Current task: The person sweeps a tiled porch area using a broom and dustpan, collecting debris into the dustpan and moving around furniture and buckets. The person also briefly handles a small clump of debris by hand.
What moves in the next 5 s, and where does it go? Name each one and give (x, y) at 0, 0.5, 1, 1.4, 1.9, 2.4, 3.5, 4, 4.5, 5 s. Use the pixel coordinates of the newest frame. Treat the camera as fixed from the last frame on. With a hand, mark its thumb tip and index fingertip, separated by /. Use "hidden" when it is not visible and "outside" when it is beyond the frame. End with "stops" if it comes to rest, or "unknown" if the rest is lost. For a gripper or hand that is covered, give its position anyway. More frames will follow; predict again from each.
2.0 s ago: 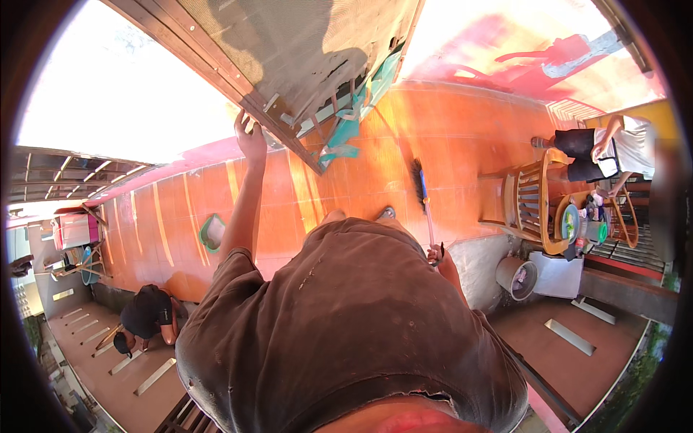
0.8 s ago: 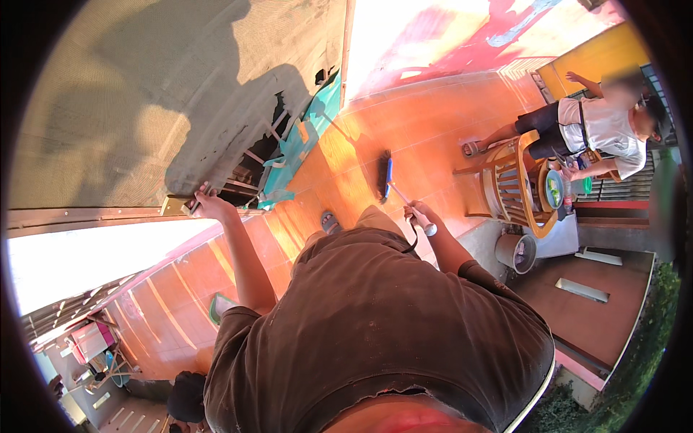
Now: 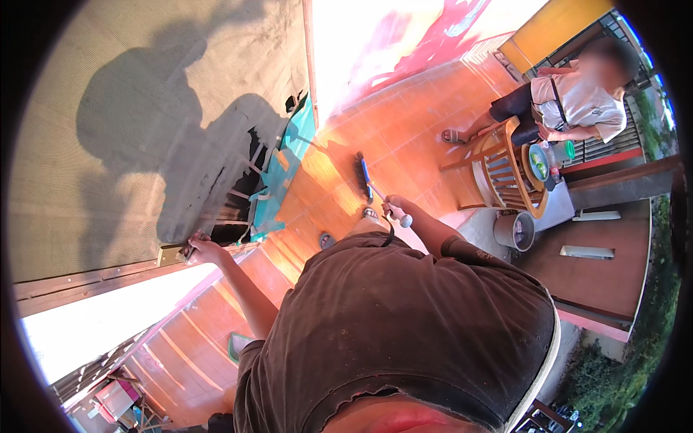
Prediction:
blue broom with black bristles and white handle: (378, 194) (381, 197) (382, 177) (381, 172) (375, 161) (373, 157) (414, 111) (358, 136) (389, 103) (388, 119)
worn wooden door with teal patch: (195, 146) (203, 143) (201, 145) (223, 120) (216, 115) (211, 104) (236, 104) stops
left hand: (190, 238)/(190, 243) (190, 240)/(189, 243) (201, 239)/(200, 242) (191, 251)/(192, 257) (186, 248)/(189, 258) (186, 240)/(186, 246) (300, 158)/(303, 161) (321, 176)/(320, 178) (315, 173)/(315, 175) (325, 169)/(324, 172)
right hand: (383, 199)/(383, 203) (385, 204)/(384, 209) (392, 189)/(391, 193) (398, 176)/(399, 178) (398, 162)/(400, 163) (384, 156)/(387, 156) (414, 118)/(414, 118) (382, 148)/(378, 148) (400, 120)/(399, 121) (411, 126)/(402, 124)

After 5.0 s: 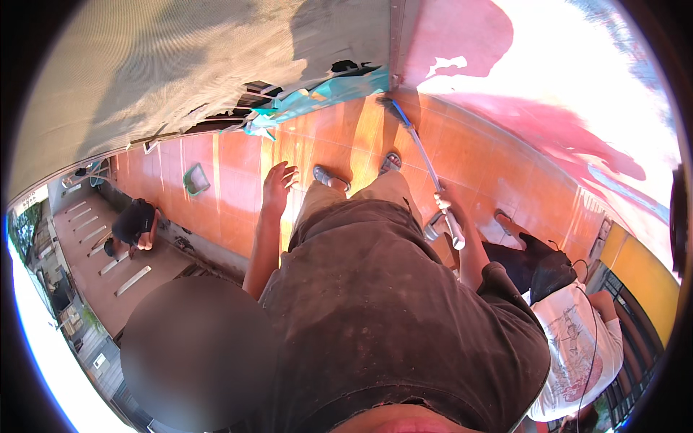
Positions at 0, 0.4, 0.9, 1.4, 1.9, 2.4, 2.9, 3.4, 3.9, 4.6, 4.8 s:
blue broom with black bristles and white handle: (426, 160) (429, 145) (427, 148) (336, 167) (389, 161) (243, 197) (302, 207) (394, 226) (323, 227) (256, 228) (301, 233)
left hand: (280, 165)/(287, 162) (292, 164)/(297, 160) (299, 174)/(304, 169) (277, 201)/(282, 197) (244, 245)/(249, 240) (243, 290)/(248, 284) (237, 266)/(242, 260) (261, 275)/(265, 270) (240, 292)/(243, 286) (228, 305)/(232, 299) (222, 291)/(226, 285)
right hand: (431, 190)/(432, 177) (424, 175)/(428, 168) (418, 182)/(423, 171) (365, 191)/(358, 177) (376, 176)/(376, 177) (256, 205)/(257, 205) (343, 222)/(343, 221) (391, 219)/(395, 224) (320, 230)/(322, 234) (275, 239)/(279, 238) (308, 244)/(311, 244)

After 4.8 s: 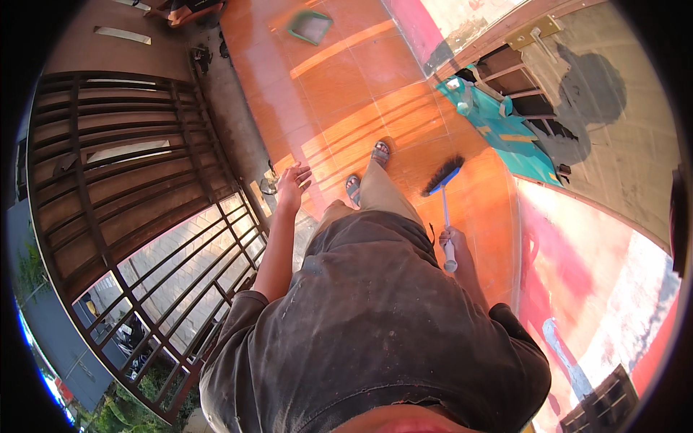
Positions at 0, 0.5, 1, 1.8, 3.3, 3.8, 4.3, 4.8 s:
blue broom with black bristles and white handle: (446, 208) (393, 98) (382, 13) (368, 38) (261, 40) (224, 51) outside (211, 11)
left hand: (292, 165)/(299, 162) (261, 117)/(265, 116) (249, 134)/(253, 135) (254, 143)/(261, 140) (176, 148)/(180, 146) (160, 80)/(166, 81) (157, 52)/(162, 52) (159, 4)/(163, 4)
right hand: (443, 222)/(444, 224) (392, 100)/(398, 103) (396, 40)/(398, 36) (392, 47)/(393, 46) (271, 47)/(273, 45) (240, 49)/(242, 48) outside (220, 11)/(221, 14)

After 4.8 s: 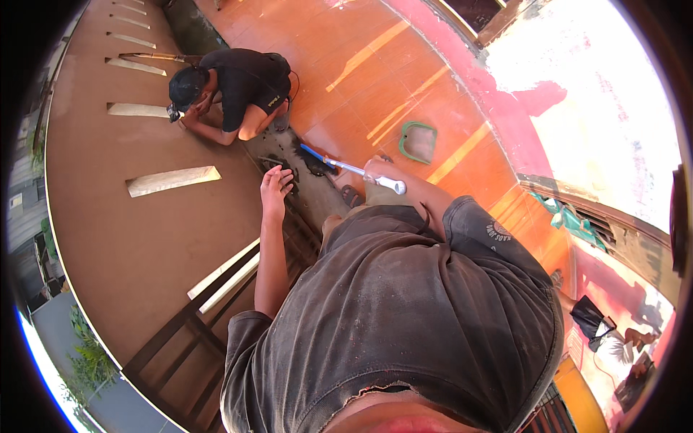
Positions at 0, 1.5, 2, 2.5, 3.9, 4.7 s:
blue broom with black bristles and white handle: (349, 168) (387, 73) (356, 49) (393, 51) (360, 210) (361, 198)
green dustpan: (418, 142) (418, 142) (418, 142) (418, 142) (390, 203) (392, 216)
left hand: (276, 172)/(280, 168) (342, 27)/(345, 30) outside (300, 1)/(306, 5) (382, 42)/(385, 50) (380, 56)/(384, 62)
right hand: (366, 172)/(368, 175) (385, 124)/(394, 119) (360, 61)/(362, 62) (387, 70)/(395, 72) (326, 213)/(335, 222) (330, 199)/(339, 206)

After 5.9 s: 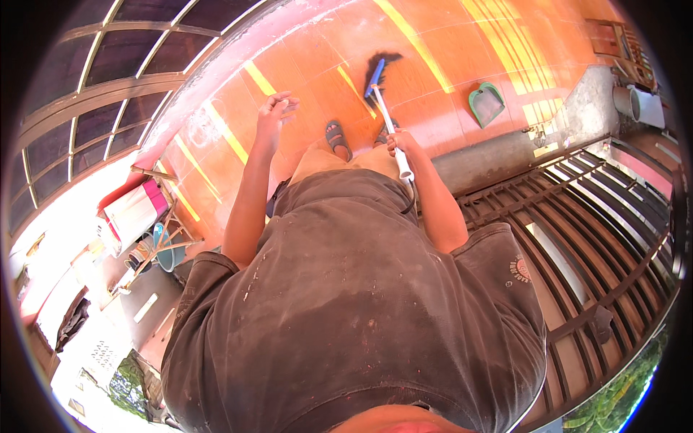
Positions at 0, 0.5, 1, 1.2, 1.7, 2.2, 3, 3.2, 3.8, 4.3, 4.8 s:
blue broom with black bristles and white handle: (384, 111) (441, 88) (388, 66) (342, 70) (415, 45) (407, 8) (434, 7) (465, 14) (367, 16) (430, 9) (288, 50)
left hand: (285, 99)/(290, 94) (276, 115)/(281, 110) (262, 122)/(266, 118) (250, 102)/(255, 98) (247, 60)/(252, 57) (254, 32)/(260, 31) unknown
right hand: (387, 134)/(388, 133) (449, 124)/(453, 118) (382, 97)/(385, 90) (362, 85)/(362, 83) (430, 66)/(433, 67) (399, 27)/(407, 22) (460, 38)/(459, 30) (469, 38)/(475, 32) (388, 36)/(388, 29) (437, 28)/(439, 26) (304, 62)/(305, 60)

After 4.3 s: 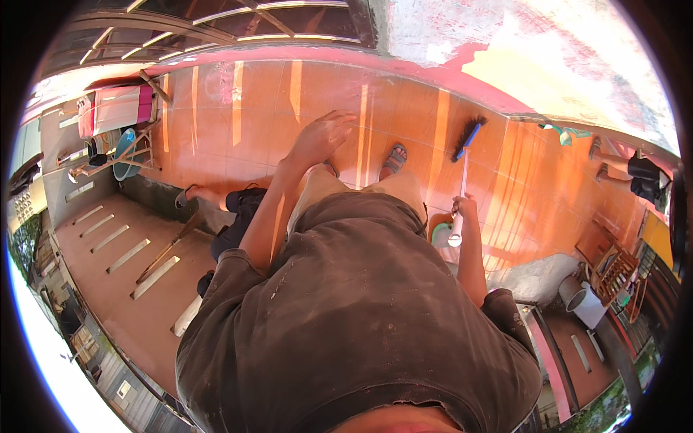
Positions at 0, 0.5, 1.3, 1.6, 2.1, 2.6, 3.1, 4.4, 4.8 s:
blue broom with black bristles and white handle: (465, 175) (334, 116) (385, 144) (313, 113) (370, 147) (330, 146) (266, 139) (299, 158) (279, 158)
left hand: (349, 132)/(355, 119) (262, 127)/(266, 115) (227, 147)/(228, 137) (227, 152)/(228, 143) (225, 153)/(228, 144) (195, 143)/(200, 136) (181, 143)/(184, 136) (184, 150)/(189, 144) (160, 136)/(162, 130)
right hand: (453, 196)/(457, 192) (337, 139)/(339, 137) (375, 158)/(374, 160) (314, 133)/(313, 130) (373, 192)/(383, 184) (324, 166)/(326, 166) (267, 171)/(278, 163) (290, 190)/(304, 183) (275, 173)/(272, 176)

